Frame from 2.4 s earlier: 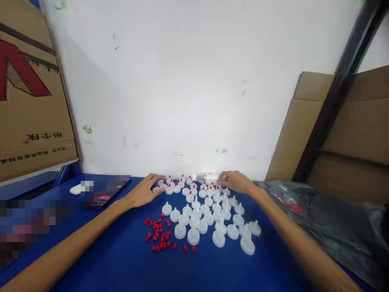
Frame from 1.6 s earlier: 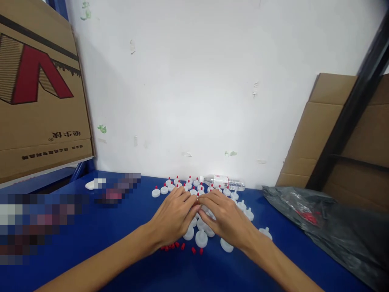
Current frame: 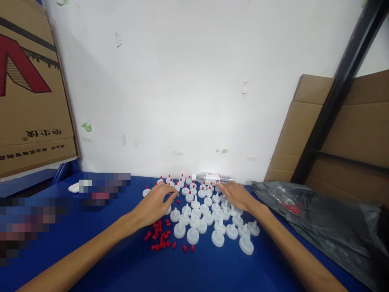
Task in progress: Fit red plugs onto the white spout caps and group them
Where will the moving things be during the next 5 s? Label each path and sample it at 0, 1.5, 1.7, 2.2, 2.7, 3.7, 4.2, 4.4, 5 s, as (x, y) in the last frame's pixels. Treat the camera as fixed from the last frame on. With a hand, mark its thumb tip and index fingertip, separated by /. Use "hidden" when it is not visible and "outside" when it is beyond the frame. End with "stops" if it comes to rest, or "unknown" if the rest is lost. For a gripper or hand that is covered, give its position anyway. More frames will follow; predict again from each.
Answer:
left hand: (178, 192)/(179, 198) (168, 194)/(163, 207) (168, 189)/(165, 202) (175, 187)/(175, 192) (186, 204)/(181, 214) (165, 193)/(159, 205) (180, 198)/(178, 203) (173, 186)/(168, 202) (166, 196)/(158, 205)
right hand: (219, 184)/(223, 197) (219, 183)/(221, 194) (218, 184)/(217, 192) (204, 191)/(204, 188) (186, 212)/(189, 216) (204, 190)/(203, 198) (179, 207)/(180, 201) (190, 197)/(186, 201) (205, 183)/(205, 193)

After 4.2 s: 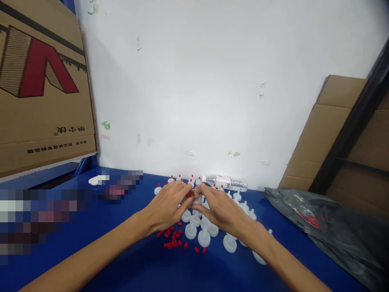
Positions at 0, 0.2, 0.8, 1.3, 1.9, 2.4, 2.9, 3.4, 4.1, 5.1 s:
left hand: (194, 198)/(191, 203) (188, 186)/(181, 201) (178, 195)/(170, 203) (175, 189)/(172, 198) (196, 201)/(193, 208) (174, 189)/(168, 197) (177, 188)/(172, 199) (193, 195)/(190, 200) (179, 194)/(175, 203) (183, 184)/(182, 189)
right hand: (193, 207)/(194, 201) (203, 198)/(200, 202) (217, 185)/(216, 196) (222, 186)/(227, 199) (194, 212)/(198, 209) (225, 186)/(228, 197) (209, 192)/(206, 200) (194, 208)/(195, 198) (209, 194)/(209, 204) (198, 190)/(198, 190)

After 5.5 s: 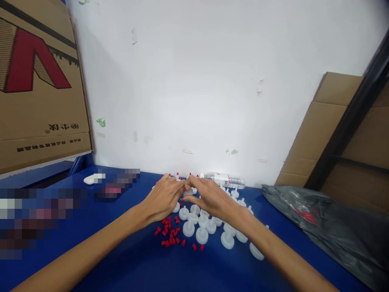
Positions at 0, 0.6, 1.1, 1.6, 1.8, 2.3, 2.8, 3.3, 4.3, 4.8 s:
white spout cap: (257, 251) (257, 251) (257, 251) (257, 251) (257, 251) (257, 251) (257, 251) (257, 251) (230, 222) (210, 234)
small red plug: (194, 247) (194, 247) (194, 247) (194, 247) (194, 247) (194, 247) (194, 247) (194, 247) (197, 221) (200, 231)
left hand: (185, 187)/(185, 197) (176, 190)/(169, 197) (180, 183)/(179, 186) (173, 168)/(166, 185) (174, 183)/(169, 189) (170, 183)/(166, 191) (162, 186)/(151, 197) (198, 251)/(201, 244) (199, 224)/(200, 224) (202, 233)/(204, 230)
right hand: (183, 198)/(186, 193) (190, 188)/(190, 193) (189, 190)/(189, 184) (196, 185)/(192, 183) (197, 184)/(196, 186) (234, 180)/(233, 184) (253, 189)/(259, 202) (269, 202)/(269, 206) (230, 224)/(221, 214) (211, 239)/(203, 223)

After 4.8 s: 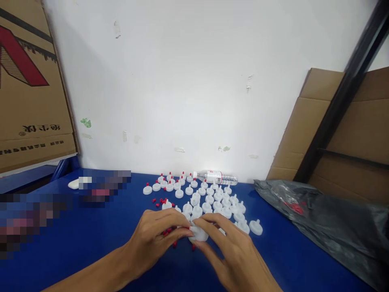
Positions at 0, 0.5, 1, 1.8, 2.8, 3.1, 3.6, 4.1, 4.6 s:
white spout cap: (198, 234) (198, 232) (198, 239) (274, 242) stops
white spout cap: (256, 227) (256, 227) (256, 227) (256, 227) (221, 235) (213, 246) (212, 251) (227, 246) (266, 244)
small red plug: (189, 231) (189, 228) (189, 236) (277, 234) stops
small red plug: (175, 243) (175, 243) (175, 243) (175, 243) (193, 228) (197, 238) (198, 245) (221, 239) (270, 237)
left hand: (191, 233)/(193, 230) (192, 235)/(191, 231) (180, 231)/(186, 248) (171, 247)/(174, 246) (193, 230)/(195, 229) (198, 240)/(200, 241) (197, 246)/(199, 254) (195, 252)/(198, 244) (188, 250)/(191, 256)
right hand: (201, 238)/(193, 222) (204, 241)/(195, 218) (203, 250)/(189, 228) (274, 236)/(275, 233) (220, 245)/(219, 221) (214, 256)/(208, 232) (216, 263)/(212, 251) (231, 261)/(214, 246) (273, 259)/(259, 244)

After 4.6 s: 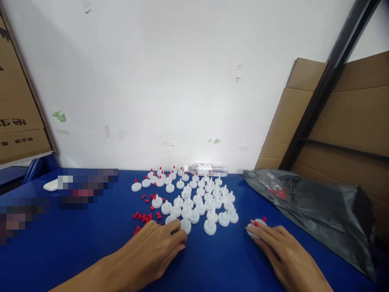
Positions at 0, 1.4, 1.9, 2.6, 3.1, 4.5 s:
white spout cap: (233, 216) (203, 242) (199, 247) (246, 234) hidden (248, 222)
white spout cap: (224, 218) (224, 218) (224, 218) (224, 218) (228, 224) (199, 247)
small red plug: hidden (190, 237) (190, 241) (250, 228) hidden (251, 215)
small red plug: hidden hidden hidden hidden (176, 225) (188, 243)
left hand: (179, 243)/(182, 249) (188, 239)/(194, 237) (184, 243)/(186, 250) (155, 237)/(159, 242) (172, 227)/(176, 231) (181, 241)/(183, 256)
right hand: (259, 244)/(247, 230) (206, 254)/(203, 230) (200, 258)/(195, 254) (254, 250)/(244, 233) (229, 238)/(225, 221) (213, 258)/(196, 257)

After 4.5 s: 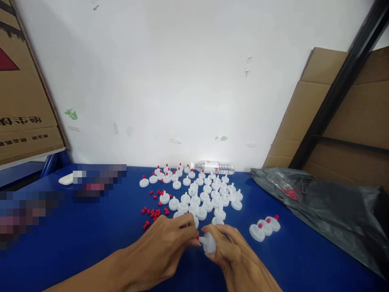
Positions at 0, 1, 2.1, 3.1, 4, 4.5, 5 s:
white spout cap: (208, 243) (248, 225) stops
white spout cap: (218, 221) (218, 221) (221, 252) (213, 246) (238, 230) stops
white spout cap: (220, 213) (220, 213) (220, 213) (220, 213) (220, 213) (220, 216) (211, 240)
small red plug: (198, 238) (251, 218) stops
small red plug: hidden hidden (182, 225) (202, 243) (242, 224) stops
left hand: (190, 236)/(192, 251) (173, 217)/(174, 222) (180, 229)/(182, 231) (203, 245)/(202, 247) (170, 211)/(168, 218) unknown
right hand: (222, 254)/(205, 252) (251, 238)/(246, 222) (221, 263)/(214, 253) (214, 258)/(211, 257) (242, 232)/(239, 221) (222, 238)/(217, 216) (213, 248)/(204, 231)

